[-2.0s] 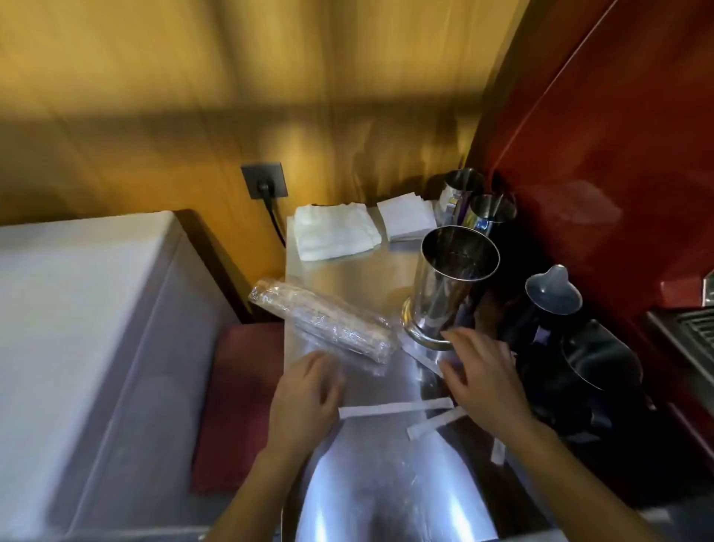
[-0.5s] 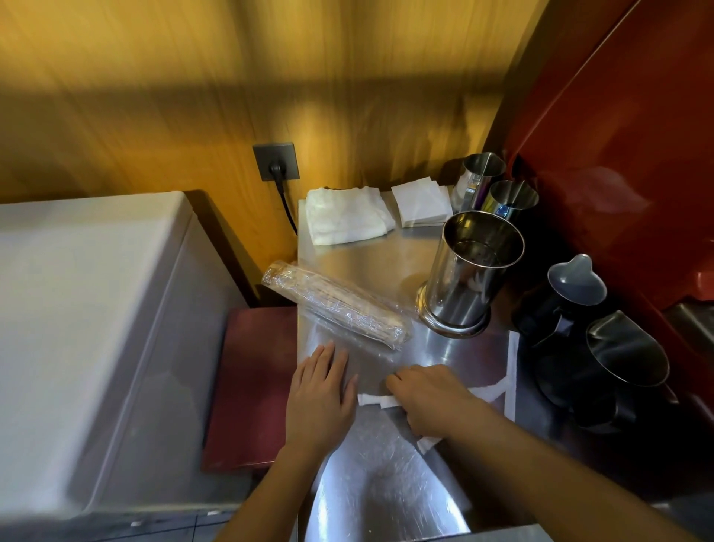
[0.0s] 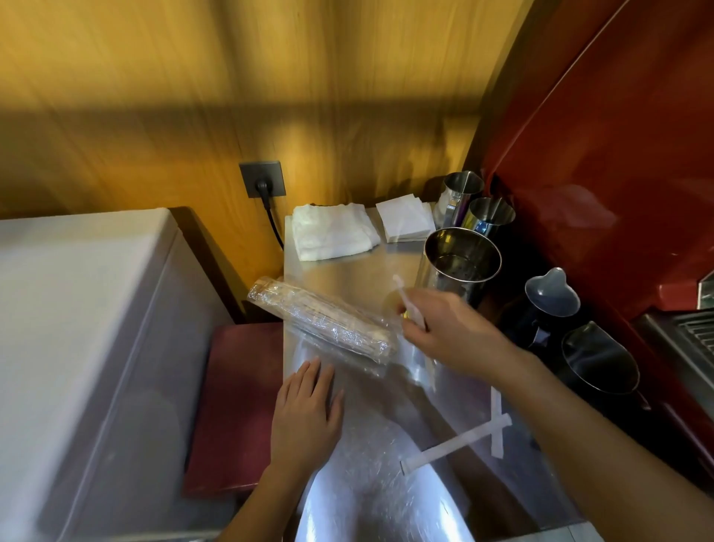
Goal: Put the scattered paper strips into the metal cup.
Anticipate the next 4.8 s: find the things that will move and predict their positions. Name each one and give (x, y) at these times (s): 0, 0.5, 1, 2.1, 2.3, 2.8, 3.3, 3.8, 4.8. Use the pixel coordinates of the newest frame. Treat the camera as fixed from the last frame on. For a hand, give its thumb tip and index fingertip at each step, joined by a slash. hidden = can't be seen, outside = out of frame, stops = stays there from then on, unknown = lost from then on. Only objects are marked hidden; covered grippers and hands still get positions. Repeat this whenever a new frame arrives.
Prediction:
white paper strip: (412, 310) (488, 216) (433, 261) (433, 261) (433, 261) (433, 261) (433, 261) hidden hidden
white paper strip: (455, 444) (455, 444) (455, 444) (406, 429) (403, 426) (377, 476) (451, 192) (517, 242) hidden
white paper strip: (496, 413) (496, 413) (496, 413) (470, 420) (470, 422) (490, 429) (621, 185) hidden hidden
clear plastic wrapping: (324, 323) (324, 323) (324, 323) (324, 323) (324, 323) (324, 323) hidden hidden (315, 309)
left hand: (339, 394)/(330, 374) (338, 399)/(329, 384) (339, 395)/(330, 380) (384, 425)/(371, 417) (405, 424)/(388, 402) (407, 404)/(399, 393) (424, 157)/(422, 170) (457, 263)/(454, 263) (332, 335)/(319, 302)
right hand: (399, 316)/(396, 316) (476, 201)/(476, 208) (480, 251)/(477, 252) (465, 407)/(472, 405) (454, 385)/(467, 377) (451, 383)/(456, 379) (538, 183)/(537, 198) (479, 260)/(487, 263) (342, 336)/(339, 316)

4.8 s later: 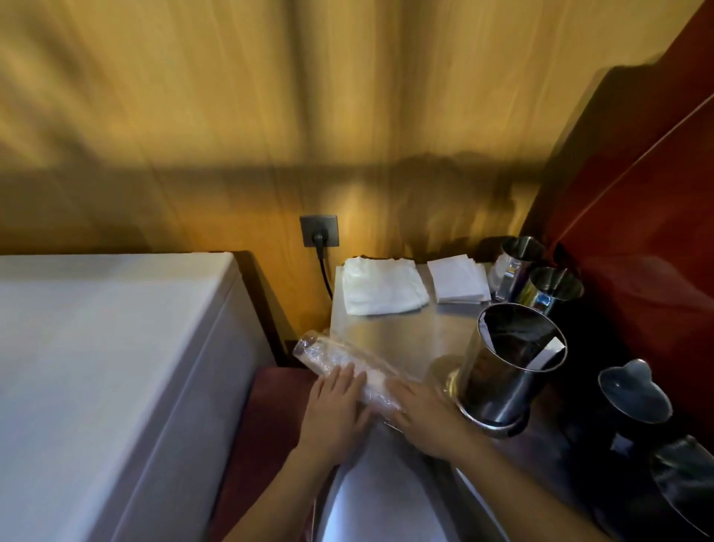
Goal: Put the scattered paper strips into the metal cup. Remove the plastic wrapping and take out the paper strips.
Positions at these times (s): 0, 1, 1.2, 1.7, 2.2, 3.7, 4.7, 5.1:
clear plastic wrapping: (359, 372) (360, 417) (358, 419) (370, 412) (375, 424) (392, 389) (372, 334) (364, 256)
bundle of white paper strips: (364, 375) (362, 422) (361, 424) (373, 417) (379, 445) (350, 455) (392, 399) (429, 363)
left hand: (374, 401)/(363, 363) (361, 408)/(327, 381) (356, 412)/(327, 376) (365, 384)/(353, 398) (359, 406)/(351, 390) (352, 270)/(365, 270) (431, 250)/(440, 222) (386, 146)/(383, 139)
right hand: (384, 405)/(382, 380) (383, 398)/(390, 404) (363, 397)/(375, 406) (389, 382)/(388, 385) (389, 386)/(399, 398) (408, 313)/(423, 320) (419, 283)/(425, 277) (446, 299)/(442, 298)

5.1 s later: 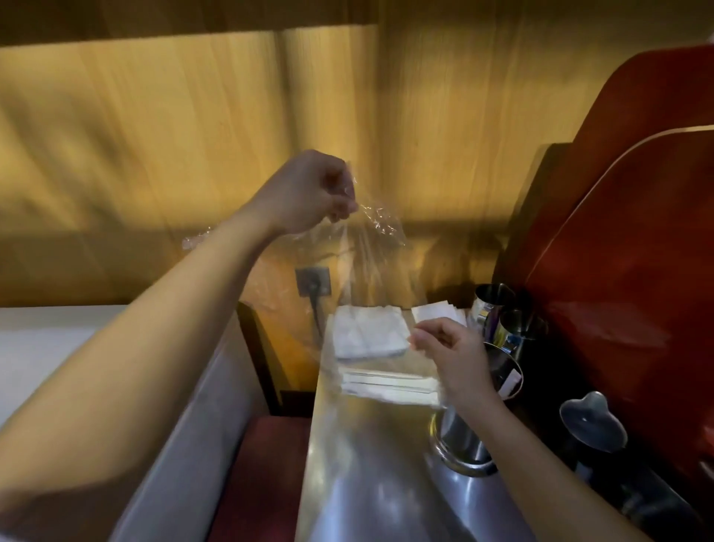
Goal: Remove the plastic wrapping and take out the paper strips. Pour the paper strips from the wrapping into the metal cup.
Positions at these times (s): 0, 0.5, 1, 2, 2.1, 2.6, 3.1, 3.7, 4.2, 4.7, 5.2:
clear plastic wrapping: (335, 296) (351, 324) (354, 302) (372, 354) (357, 368) (337, 388) (348, 376) (358, 379) (387, 352) (438, 266) (507, 220)
bundle of white paper strips: (389, 387) (403, 406) (410, 388) (428, 408) (436, 412) (396, 407) (366, 427) (377, 432) (400, 412) (439, 347) (503, 330)
left hand: (350, 211)/(346, 206) (418, 315)/(438, 287) (406, 263)/(404, 268) (358, 281)/(356, 290) (349, 300)/(346, 305) (313, 330)/(317, 335) (325, 314)/(325, 320) (391, 330)/(388, 303) (426, 291)/(417, 293) (487, 188)/(477, 191) (531, 131)/(518, 137)
right hand: (411, 334)/(406, 333) (410, 338)/(407, 338) (446, 359)/(444, 357) (485, 341)/(475, 349) (475, 337)/(466, 347) (425, 322)/(421, 326) (453, 323)/(450, 330) (455, 328)/(448, 333) (482, 360)/(482, 362) (522, 386)/(522, 374) (612, 394)/(606, 388)

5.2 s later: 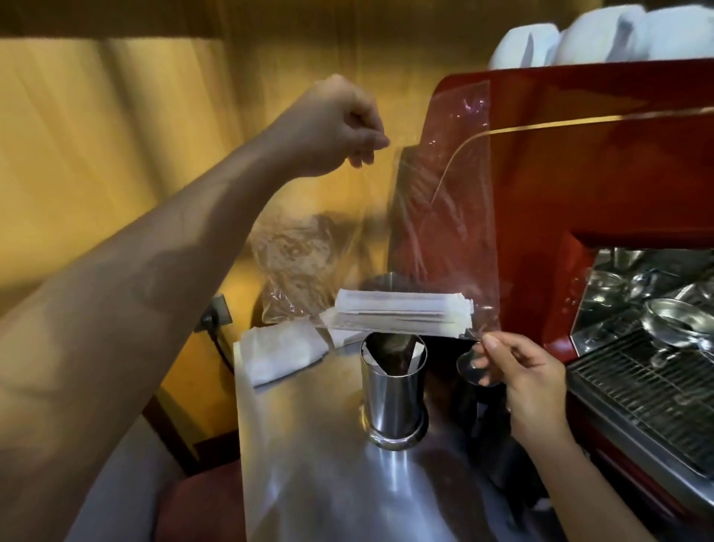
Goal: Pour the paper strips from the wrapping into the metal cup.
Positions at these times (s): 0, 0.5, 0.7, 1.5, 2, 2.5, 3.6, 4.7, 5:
clear plastic wrapping: (385, 218) (455, 217) (476, 224) (452, 251) (428, 250) (417, 258) (401, 226) (361, 224) (359, 209)
bundle of white paper strips: (402, 313) (482, 316) (509, 318) (499, 326) (431, 336) (421, 340) (406, 337) (406, 357) (406, 357)
left hand: (387, 141)/(378, 147) (449, 136)/(445, 137) (459, 140)/(460, 143) (399, 178)/(400, 184) (366, 187)/(367, 193) (341, 203)/(343, 210) (322, 236)/(315, 221) (299, 258)/(296, 258) (295, 246)/(290, 248)
right hand: (487, 340)/(482, 337) (589, 341)/(588, 340) (629, 339)/(629, 340) (623, 316)/(621, 314) (584, 280)/(577, 281) (508, 320)/(508, 313) (477, 244)/(474, 250) (426, 298)/(426, 296) (426, 287)/(429, 283)

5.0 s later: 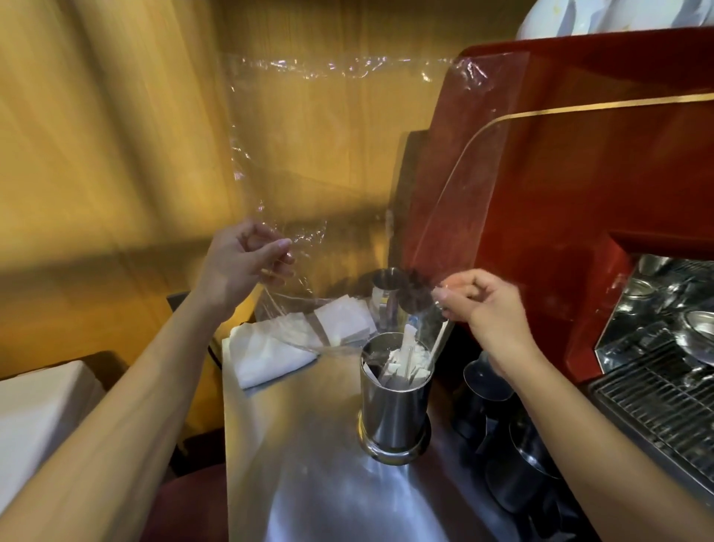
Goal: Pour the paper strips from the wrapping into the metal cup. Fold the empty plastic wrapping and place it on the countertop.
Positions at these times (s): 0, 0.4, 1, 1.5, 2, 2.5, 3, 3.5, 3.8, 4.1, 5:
clear plastic wrapping: (363, 201) (367, 189) (366, 196) (335, 185) (306, 226) (283, 192) (282, 185) (254, 225) (245, 305) (261, 380) (266, 458)
left hand: (288, 242)/(282, 244) (294, 238)/(288, 236) (292, 229)/(278, 229) (262, 212)/(250, 214) (234, 229)/(219, 230) (206, 224)/(192, 221) (205, 222)/(193, 221) (170, 254)/(154, 257) (158, 327)/(145, 333) (167, 390)/(159, 398) (142, 493)/(153, 485)
right hand: (436, 293)/(440, 289) (441, 296)/(441, 295) (435, 306)/(436, 306) (431, 284)/(432, 285) (423, 299)/(421, 306) (402, 273)/(401, 271) (408, 267)/(407, 266) (381, 275)/(380, 275) (347, 303)/(347, 310) (336, 337)/(334, 347) (358, 433)/(345, 426)

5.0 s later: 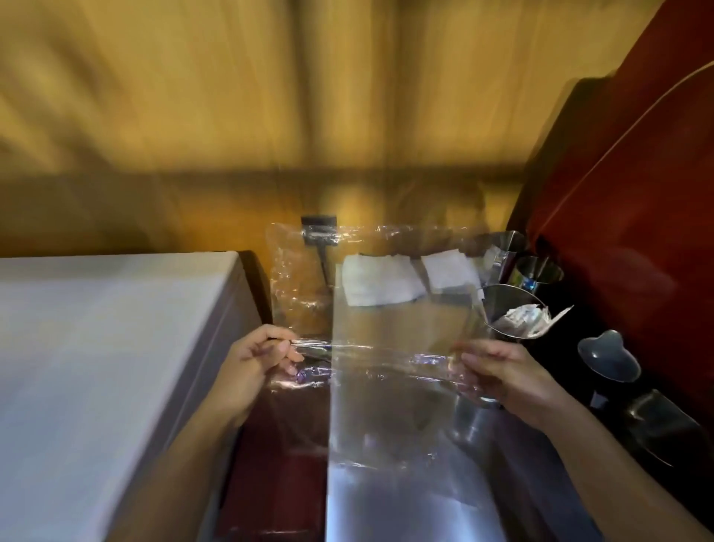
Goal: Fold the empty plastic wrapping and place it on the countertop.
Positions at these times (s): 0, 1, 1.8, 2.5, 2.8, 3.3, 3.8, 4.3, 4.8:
clear plastic wrapping: (377, 352) (374, 405) (385, 415) (391, 371) (382, 375) (383, 378) (394, 382) (406, 409) (435, 462)
left hand: (286, 346)/(296, 341) (315, 361)/(320, 338) (318, 300)/(322, 279) (384, 393)/(362, 375) (356, 371)/(340, 360) (338, 377)/(341, 360) (361, 388)/(353, 382) (350, 386)/(363, 387) (325, 397)/(337, 392)
right hand: (458, 360)/(447, 350) (474, 376)/(449, 371) (431, 370)/(433, 366) (447, 353)/(447, 347) (440, 355)/(446, 349) (437, 381)/(435, 372) (444, 381)/(452, 378) (459, 389)/(449, 380) (450, 397)/(459, 390)

